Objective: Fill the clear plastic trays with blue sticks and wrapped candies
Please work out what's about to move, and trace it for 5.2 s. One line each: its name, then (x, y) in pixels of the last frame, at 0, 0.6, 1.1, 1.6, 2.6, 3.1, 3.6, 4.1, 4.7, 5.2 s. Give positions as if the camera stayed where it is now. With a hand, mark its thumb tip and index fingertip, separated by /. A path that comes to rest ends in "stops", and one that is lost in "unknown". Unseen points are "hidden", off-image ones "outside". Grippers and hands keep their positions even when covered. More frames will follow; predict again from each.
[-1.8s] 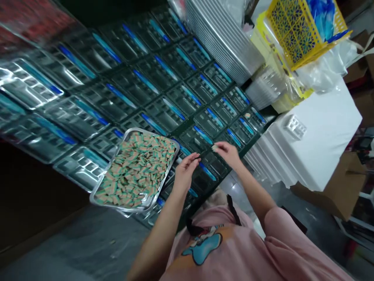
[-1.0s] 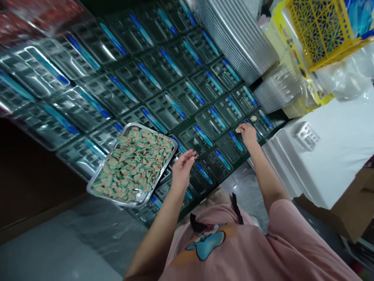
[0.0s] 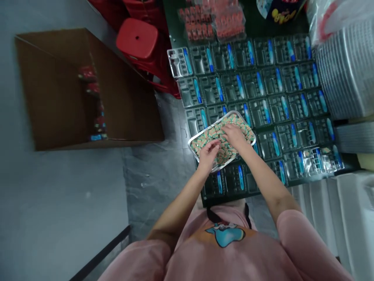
green and tan wrapped candy: hidden (230, 132) (222, 140) (220, 142) (215, 147) (218, 145) (265, 152) (290, 154) stops
left hand: (220, 146)/(219, 140) (219, 141)/(218, 135) (221, 142)/(220, 140) (221, 145)/(221, 142) (215, 147)/(215, 145) (219, 147)/(217, 141) (247, 156)/(245, 150) (257, 158)/(254, 153) (256, 156)/(253, 152) (237, 152)/(237, 149)
right hand: (224, 135)/(220, 132) (229, 133)/(228, 132) (226, 142)/(223, 137) (225, 144)/(221, 141) (221, 148)/(220, 145) (218, 147)/(215, 143) (265, 155)/(262, 150) (289, 154)/(288, 152) (291, 152)/(286, 152) (291, 153)/(290, 151)

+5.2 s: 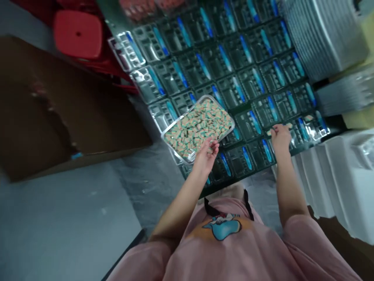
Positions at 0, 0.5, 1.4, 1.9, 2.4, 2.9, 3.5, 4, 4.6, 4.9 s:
green and tan wrapped candy: hidden hidden (195, 137) (188, 144) (188, 145) (193, 136) (191, 141) (197, 144) (265, 142) (261, 145)
left hand: (209, 141)/(210, 138) (179, 144)/(191, 141) (176, 146)/(177, 140) (184, 146)/(187, 141) (184, 146)/(187, 142) (183, 149)/(185, 143) (183, 148)/(183, 146) (197, 146)/(194, 143) (231, 156)/(229, 149) (224, 155)/(221, 150)
right hand: (270, 130)/(270, 128) (191, 155)/(189, 156) (195, 139)/(194, 139) (187, 147)/(189, 142) (188, 147)/(190, 144) (194, 139)/(194, 136) (191, 141)/(191, 140) (198, 145)/(197, 142) (270, 145)/(270, 144) (262, 145)/(261, 145)

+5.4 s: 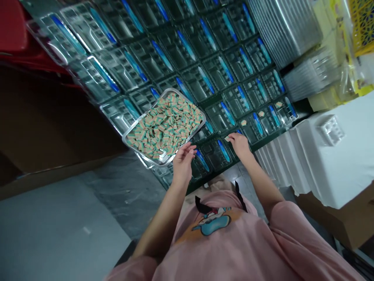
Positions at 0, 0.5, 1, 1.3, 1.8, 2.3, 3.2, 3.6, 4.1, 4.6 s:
green and tan wrapped candy: hidden hidden hidden hidden hidden hidden hidden hidden (166, 141) (150, 149)
left hand: (194, 150)/(190, 144) (188, 148)/(183, 141) (187, 148)/(183, 142) (186, 147)/(182, 141) (170, 148)/(166, 142) (147, 156)/(145, 150) (139, 164)/(141, 157) (138, 163)/(140, 156) (146, 156)/(147, 147) (148, 153)/(148, 146)
right hand: (228, 139)/(227, 139) (228, 138)/(228, 139) (228, 138)/(229, 139) (229, 138)/(228, 140) (229, 140)/(228, 142) (237, 138)/(236, 136) (232, 143)/(233, 138) (170, 148)/(166, 143) (164, 145)/(162, 139) (149, 151)/(155, 147)

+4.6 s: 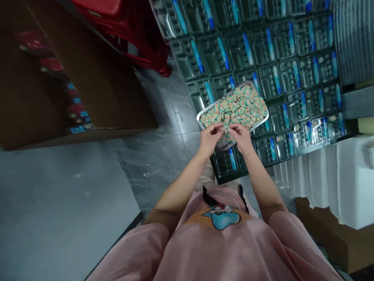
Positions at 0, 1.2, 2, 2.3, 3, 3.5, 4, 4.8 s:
green and tan wrapped candy: (227, 128) (235, 127) (230, 127) (231, 125) (233, 122) (234, 122) (234, 127) (237, 128)
left hand: (225, 131)/(224, 125) (223, 128)/(220, 119) (227, 128)/(228, 123) (227, 127)/(229, 122) (229, 128)/(229, 119) (230, 128)/(230, 119) (230, 129)/(230, 124) (231, 131)/(228, 128)
right hand: (228, 129)/(229, 127) (234, 127)/(235, 123) (230, 131)/(231, 127) (232, 128)/(232, 123) (233, 128)/(232, 123) (234, 128)/(232, 119) (235, 129)/(233, 128) (233, 131)/(231, 126)

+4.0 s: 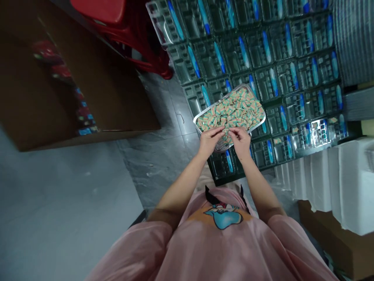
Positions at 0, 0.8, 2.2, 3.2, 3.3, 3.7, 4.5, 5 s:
green and tan wrapped candy: (227, 131) (227, 132) (256, 144) stops
green and tan wrapped candy: hidden hidden hidden (237, 122) (237, 121) (224, 127) (232, 125) (222, 125)
left hand: (225, 133)/(225, 128) (226, 134)/(223, 131) (227, 135)/(226, 129) (216, 133)/(216, 128) (220, 133)/(221, 126) (223, 128)/(222, 123) (219, 126)/(216, 120) (222, 129)/(219, 121)
right hand: (230, 132)/(228, 131) (228, 134)/(227, 130) (260, 144)/(257, 145) (236, 123)/(233, 119) (234, 124)/(233, 119) (225, 130)/(224, 125) (230, 123)/(229, 121) (224, 125)/(224, 124)

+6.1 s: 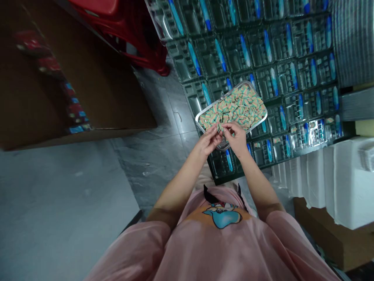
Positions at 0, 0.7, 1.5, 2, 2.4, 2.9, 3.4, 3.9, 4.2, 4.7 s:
green and tan wrapped candy: (220, 128) (221, 131) (223, 135) (227, 138) (251, 155) (244, 146) (238, 150) stops
left hand: (218, 128)/(219, 125) (215, 130)/(219, 129) (223, 136)/(221, 131) (229, 142)/(226, 135) (230, 153)/(229, 147) (220, 153)/(220, 149) (217, 152)/(216, 148) stops
right hand: (223, 129)/(221, 128) (225, 131)/(219, 127) (225, 135)/(224, 132) (229, 141)/(228, 136) (252, 156)/(251, 153) (245, 147)/(243, 145) (240, 149)/(239, 148) stops

